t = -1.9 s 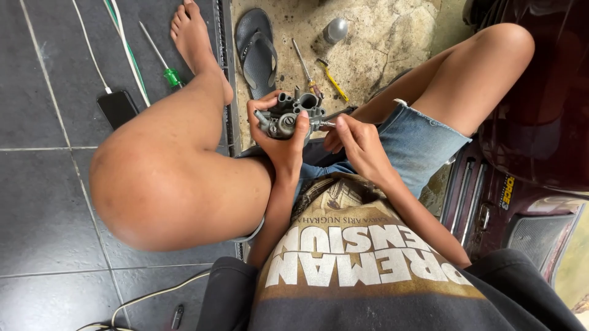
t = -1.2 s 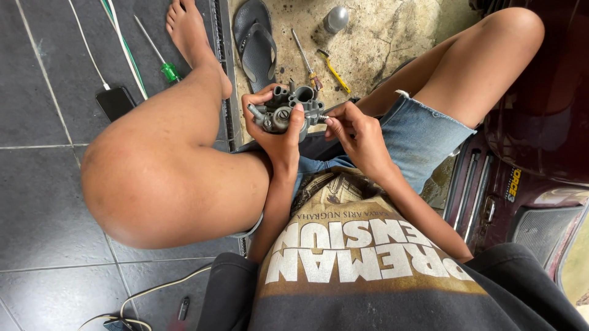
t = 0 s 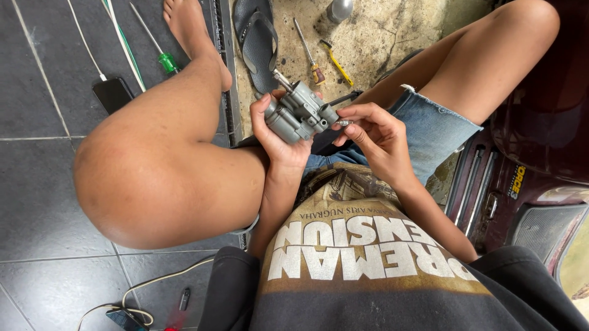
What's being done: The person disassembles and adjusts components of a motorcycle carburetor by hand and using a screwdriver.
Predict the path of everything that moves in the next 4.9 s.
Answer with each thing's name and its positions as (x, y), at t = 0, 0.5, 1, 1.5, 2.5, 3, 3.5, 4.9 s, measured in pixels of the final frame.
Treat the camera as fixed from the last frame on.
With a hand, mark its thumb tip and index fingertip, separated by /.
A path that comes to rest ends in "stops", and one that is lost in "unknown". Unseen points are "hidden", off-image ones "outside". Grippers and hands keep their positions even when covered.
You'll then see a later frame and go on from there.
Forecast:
grey metal carburetor: (299, 112) (298, 113) (295, 111) (293, 109) (328, 140) (331, 145) (306, 118) (320, 105)
small adjustment screw with spring: (342, 122) (342, 123) (343, 114) (350, 113) hidden hidden (354, 81) (368, 117)
left hand: (266, 90)/(277, 93) (267, 93)/(275, 92) (263, 94)/(273, 93) (261, 92)/(271, 92) (262, 118)/(270, 115) (194, 4)/(192, 10) (276, 116)/(280, 116) (295, 91)/(282, 102)
right hand: (345, 128)/(340, 112) (343, 129)/(340, 113) (353, 117)/(338, 106) (360, 114)/(345, 109) (329, 88)/(329, 90) (324, 90)/(328, 92) (355, 83)/(354, 77) (383, 116)/(373, 113)

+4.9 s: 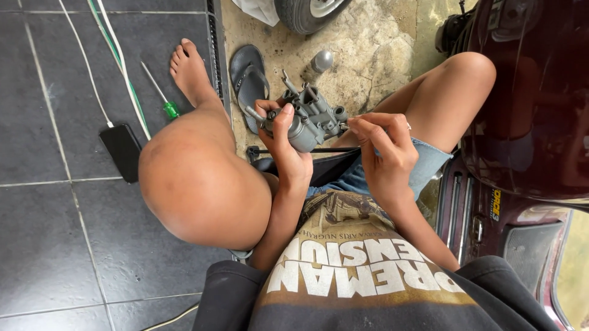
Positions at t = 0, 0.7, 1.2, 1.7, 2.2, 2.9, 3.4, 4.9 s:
small adjustment screw with spring: (347, 124) (353, 124) (346, 126) (344, 129) (344, 133) (339, 130) (341, 134) (339, 142)
left hand: (288, 106)/(277, 117) (293, 104)/(277, 114) (293, 105)/(274, 113) (303, 108)/(281, 115) (305, 111)/(282, 120) (307, 113)/(280, 121) (316, 116)/(285, 124) (325, 118)/(293, 122)
right hand: (359, 123)/(351, 121) (353, 123)/(357, 116) (344, 125)/(363, 117) (351, 120)/(365, 118) (384, 129)/(364, 107) (347, 127)/(350, 137) (339, 139)/(342, 130) (351, 129)/(341, 148)

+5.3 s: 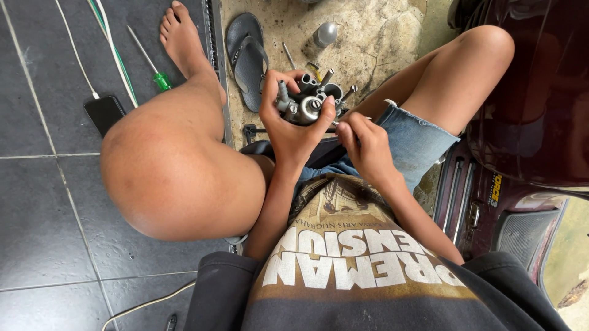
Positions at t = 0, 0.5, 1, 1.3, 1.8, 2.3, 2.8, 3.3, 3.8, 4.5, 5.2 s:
small adjustment screw with spring: (336, 124) (335, 120) (338, 124) (335, 122) (335, 126) (338, 127) (336, 130) (332, 127) (334, 126) (331, 128) (323, 129)
left hand: (328, 96)/(294, 98) (320, 94)/(289, 100) (323, 96)/(291, 100) (324, 97)/(291, 100) (325, 98)/(292, 101) (328, 101)/(294, 103) (327, 101)/(293, 104) (325, 101)/(291, 103) (326, 99)/(291, 101) (323, 99)/(290, 99) (319, 101)/(283, 107)
right hand: (340, 123)/(338, 130) (336, 126)/(342, 119) (355, 113)/(339, 128) (339, 121)/(342, 136) (338, 128)/(340, 123) (343, 119)/(334, 136) (338, 117)/(343, 144) (337, 126)/(337, 141) (333, 130)/(335, 126) (324, 134)/(329, 123) (318, 130)/(322, 125)

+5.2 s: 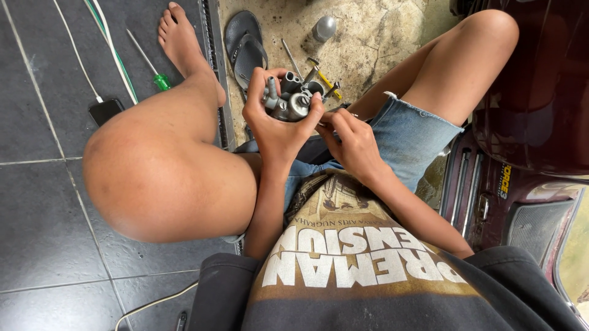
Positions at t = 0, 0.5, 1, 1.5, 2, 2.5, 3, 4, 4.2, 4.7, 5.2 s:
grey metal carburetor: (295, 98) (294, 100) (293, 105) (290, 106) (293, 114) stops
small adjustment screw with spring: (322, 124) (320, 125) (317, 127) (314, 128) (318, 136) (318, 136) (320, 136) (322, 132) stops
left hand: (314, 96)/(277, 103) (313, 98)/(276, 106) (310, 104)/(275, 110) (308, 104)/(275, 109) (309, 111)/(276, 116) stops
right hand: (317, 125)/(320, 121) (326, 122)/(317, 133) (321, 122)/(319, 151) (314, 132)/(316, 128) (321, 131)/(331, 153) (323, 138)/(325, 149) (319, 146)/(324, 132) (338, 129)/(322, 141) (322, 141)/(325, 127) (325, 132)/(328, 152) (348, 120)/(331, 154)

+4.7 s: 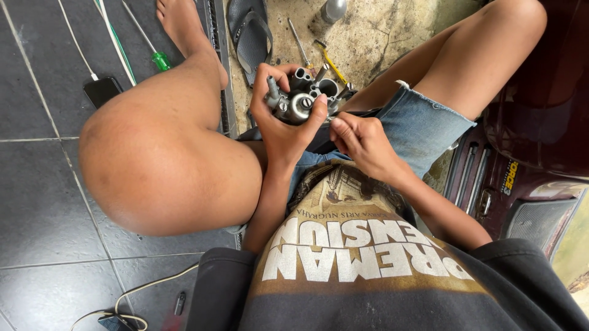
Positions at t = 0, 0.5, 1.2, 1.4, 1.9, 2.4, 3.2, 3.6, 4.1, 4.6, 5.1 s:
small adjustment screw with spring: (330, 119) (335, 119) (327, 116) (334, 117) (335, 116) (328, 114) (352, 110) (356, 120) (342, 119) stops
left hand: (323, 94)/(285, 98) (321, 94)/(284, 99) (316, 92)/(282, 94) (322, 97)/(288, 95) (311, 95)/(280, 99) (313, 94)/(280, 98) (323, 104)/(289, 107) (308, 96)/(278, 100) (298, 89)/(272, 95) (296, 90)/(275, 91) (298, 88)/(277, 91)
right hand: (334, 120)/(336, 141) (358, 108)/(338, 144) (332, 122)/(343, 135) (336, 111)/(349, 134) (337, 126)/(344, 114) (331, 119)/(333, 119) (350, 111)/(343, 102) (345, 126)/(338, 106) (347, 127)/(341, 117) (339, 127)/(346, 127) (339, 130)/(346, 126)

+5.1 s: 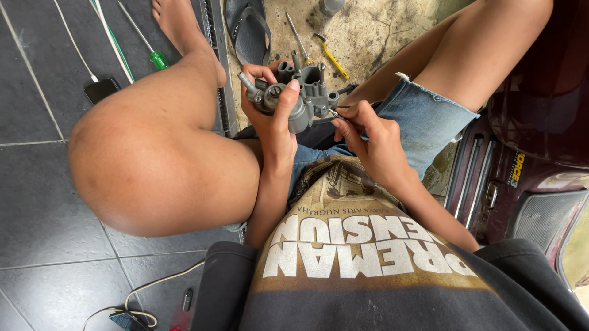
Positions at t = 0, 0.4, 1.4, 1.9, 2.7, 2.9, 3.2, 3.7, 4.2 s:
grey metal carburetor: (294, 95) (302, 98) (299, 106) (288, 120) (289, 153) (288, 140) (281, 92) (280, 93) (278, 97)
small adjustment screw with spring: (335, 113) (340, 115) (338, 114) (318, 122) (320, 150) (319, 130) (317, 95) (314, 106) (311, 111)
screwdriver with amber handle: (302, 47) (302, 47) (302, 47) (302, 47) (290, 54) (286, 44) (265, 24) (346, 244) (329, 258)
left hand: (293, 83)/(272, 87) (288, 82)/(276, 89) (271, 90)/(270, 101) (260, 114)/(258, 119) (174, 25)/(178, 34) (178, 24)/(177, 32) (262, 76)/(242, 82) (277, 83)/(262, 83) (280, 88)/(263, 89)
right hand: (337, 124)/(344, 120) (341, 120)/(345, 113) (324, 126)/(345, 99) (314, 84)/(323, 77) (299, 106)/(306, 98) (304, 84)/(305, 88) (342, 79)/(343, 55) (387, 176)/(386, 157) (375, 179)/(374, 159)

